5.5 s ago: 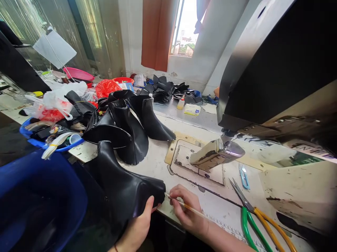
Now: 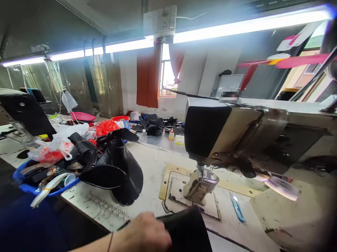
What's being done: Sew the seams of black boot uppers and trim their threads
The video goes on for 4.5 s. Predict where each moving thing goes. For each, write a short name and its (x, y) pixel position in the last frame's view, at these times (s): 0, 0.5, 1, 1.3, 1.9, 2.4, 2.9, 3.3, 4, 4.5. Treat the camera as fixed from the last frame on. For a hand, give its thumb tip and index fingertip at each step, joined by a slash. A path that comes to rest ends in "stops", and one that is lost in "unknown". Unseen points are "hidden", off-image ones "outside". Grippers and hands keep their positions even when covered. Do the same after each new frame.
green and yellow scissors: hidden hidden outside (201, 248) outside outside outside outside outside (195, 249)
black boot upper: (182, 230) outside outside outside outside outside outside outside (155, 247) (142, 238)
left hand: (168, 243)/(155, 242) outside (159, 240)/outside (190, 244)/(183, 245) (189, 243)/(189, 251) (189, 243)/outside (188, 236)/(189, 244) (190, 225)/(188, 229) (180, 200)/(182, 209) (169, 189)/(175, 196)

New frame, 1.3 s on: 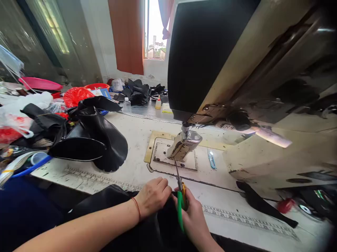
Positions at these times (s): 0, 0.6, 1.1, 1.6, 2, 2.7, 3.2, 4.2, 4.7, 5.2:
green and yellow scissors: (181, 195) (206, 208) (206, 208) (199, 205) (189, 203) (184, 196) (175, 195) (167, 189) (145, 169) (172, 192)
black boot upper: (150, 225) (155, 219) (154, 219) (151, 215) (149, 213) (139, 203) (126, 199) (125, 196) (126, 204) (115, 210)
left hand: (171, 194)/(165, 194) (170, 193)/(170, 198) (170, 192)/(171, 199) (170, 188)/(171, 193) (172, 181)/(170, 183) (163, 163)/(165, 169) (151, 155)/(158, 160) (146, 148)/(152, 153) (158, 155)/(157, 154) (101, 217)/(104, 195)
right hand: (175, 196)/(178, 199) (213, 210)/(212, 206) (211, 208)/(211, 206) (203, 205)/(203, 201) (196, 204)/(194, 201) (193, 195)/(186, 194) (186, 189)/(175, 189) (175, 183)/(170, 187) (137, 186)/(137, 185) (141, 206)/(149, 202)

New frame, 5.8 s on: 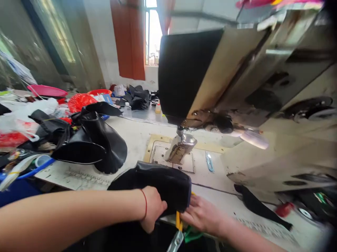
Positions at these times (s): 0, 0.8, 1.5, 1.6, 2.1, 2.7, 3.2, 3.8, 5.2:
green and yellow scissors: (181, 231) (186, 210) (203, 199) (203, 199) (199, 200) (188, 202) (190, 200) (181, 217) outside
black boot upper: (158, 185) (145, 186) (142, 185) (142, 185) (142, 185) (144, 182) (145, 181) (141, 183) (144, 178)
left hand: (151, 225)/(158, 209) (181, 218)/(174, 201) (175, 203)/(173, 208) (175, 204)/(174, 208) (175, 201)/(175, 205) (176, 197)/(175, 203) (179, 197)/(173, 203) (176, 194)/(175, 198) (145, 196)/(153, 192)
right hand: (183, 215)/(187, 222) (189, 205)/(191, 209) (207, 197)/(208, 196) (206, 196)/(208, 196) (202, 199)/(203, 196) (193, 194)/(193, 195) (194, 191)/(193, 193) (188, 208)/(185, 209) outside

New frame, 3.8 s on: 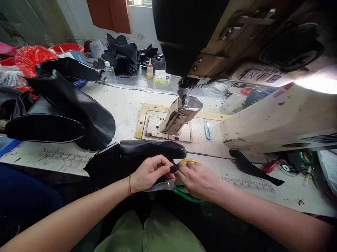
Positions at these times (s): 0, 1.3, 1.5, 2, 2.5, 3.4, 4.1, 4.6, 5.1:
green and yellow scissors: (176, 183) (161, 216) (159, 207) (158, 201) (158, 202) (152, 191) (147, 185) (172, 191) (177, 184)
black boot upper: (132, 160) (136, 153) (135, 151) (134, 149) (134, 149) (132, 147) (134, 147) (134, 151) (133, 154)
left hand: (173, 167)/(171, 170) (139, 170)/(147, 165) (139, 170)/(147, 166) (138, 170)/(146, 167) (138, 170)/(145, 167) (134, 168)/(140, 168) (133, 172)/(138, 173) (146, 162)/(146, 162) (140, 168)/(143, 163)
right hand: (184, 175)/(181, 176) (169, 217)/(155, 246) (164, 207)/(157, 239) (160, 204)/(157, 230) (157, 204)/(154, 228) (157, 189)/(150, 212) (147, 176)/(140, 196) (161, 184)/(167, 212) (168, 182)/(185, 208)

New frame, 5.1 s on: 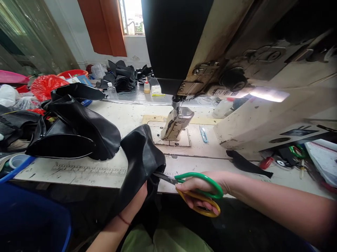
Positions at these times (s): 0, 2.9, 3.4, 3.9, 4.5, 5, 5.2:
green and yellow scissors: (182, 185) (173, 184) (168, 182) (177, 178) (198, 176) (195, 174) (190, 174)
black boot upper: (60, 140) (136, 195) (136, 209) (147, 206) (147, 205) (149, 203) (148, 202)
left hand: (147, 173)/(149, 169) (96, 200)/(107, 175) (102, 197)/(113, 186) (134, 185)/(126, 197) (162, 173)/(163, 174) (159, 170)/(160, 174) (158, 169)/(161, 172)
right hand: (173, 184)/(191, 206) (159, 184)/(165, 182) (156, 187)/(158, 188) (165, 183)/(169, 185) (202, 178)/(199, 173) (201, 170)/(199, 171) (198, 171)/(196, 172)

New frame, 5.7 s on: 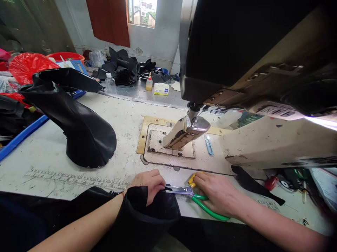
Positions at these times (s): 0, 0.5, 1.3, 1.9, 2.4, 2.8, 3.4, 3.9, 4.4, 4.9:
green and yellow scissors: (192, 193) (181, 191) (165, 188) (162, 186) (171, 170) (197, 204) (172, 229) (196, 207) (226, 197) (214, 191)
black boot upper: (140, 218) (139, 218) (124, 223) (119, 223) (131, 219) (115, 241) (146, 165) (147, 173) (140, 173) (137, 174)
left hand: (161, 184)/(164, 189) (161, 176)/(160, 179) (142, 154)/(145, 154) (126, 149)/(135, 149) (123, 141)/(123, 144) outside/(110, 221) (145, 197)/(145, 197) (187, 207)/(187, 204) (191, 209)/(186, 194) (186, 193)/(185, 197)
right hand: (200, 191)/(198, 190) (190, 191)/(187, 187) (177, 182)/(170, 188) (172, 176)/(165, 182) (158, 182)/(155, 176) (151, 211)/(160, 211) (178, 201)/(177, 213) (197, 199)/(197, 205) (231, 198)/(224, 191) (222, 189)/(221, 187)

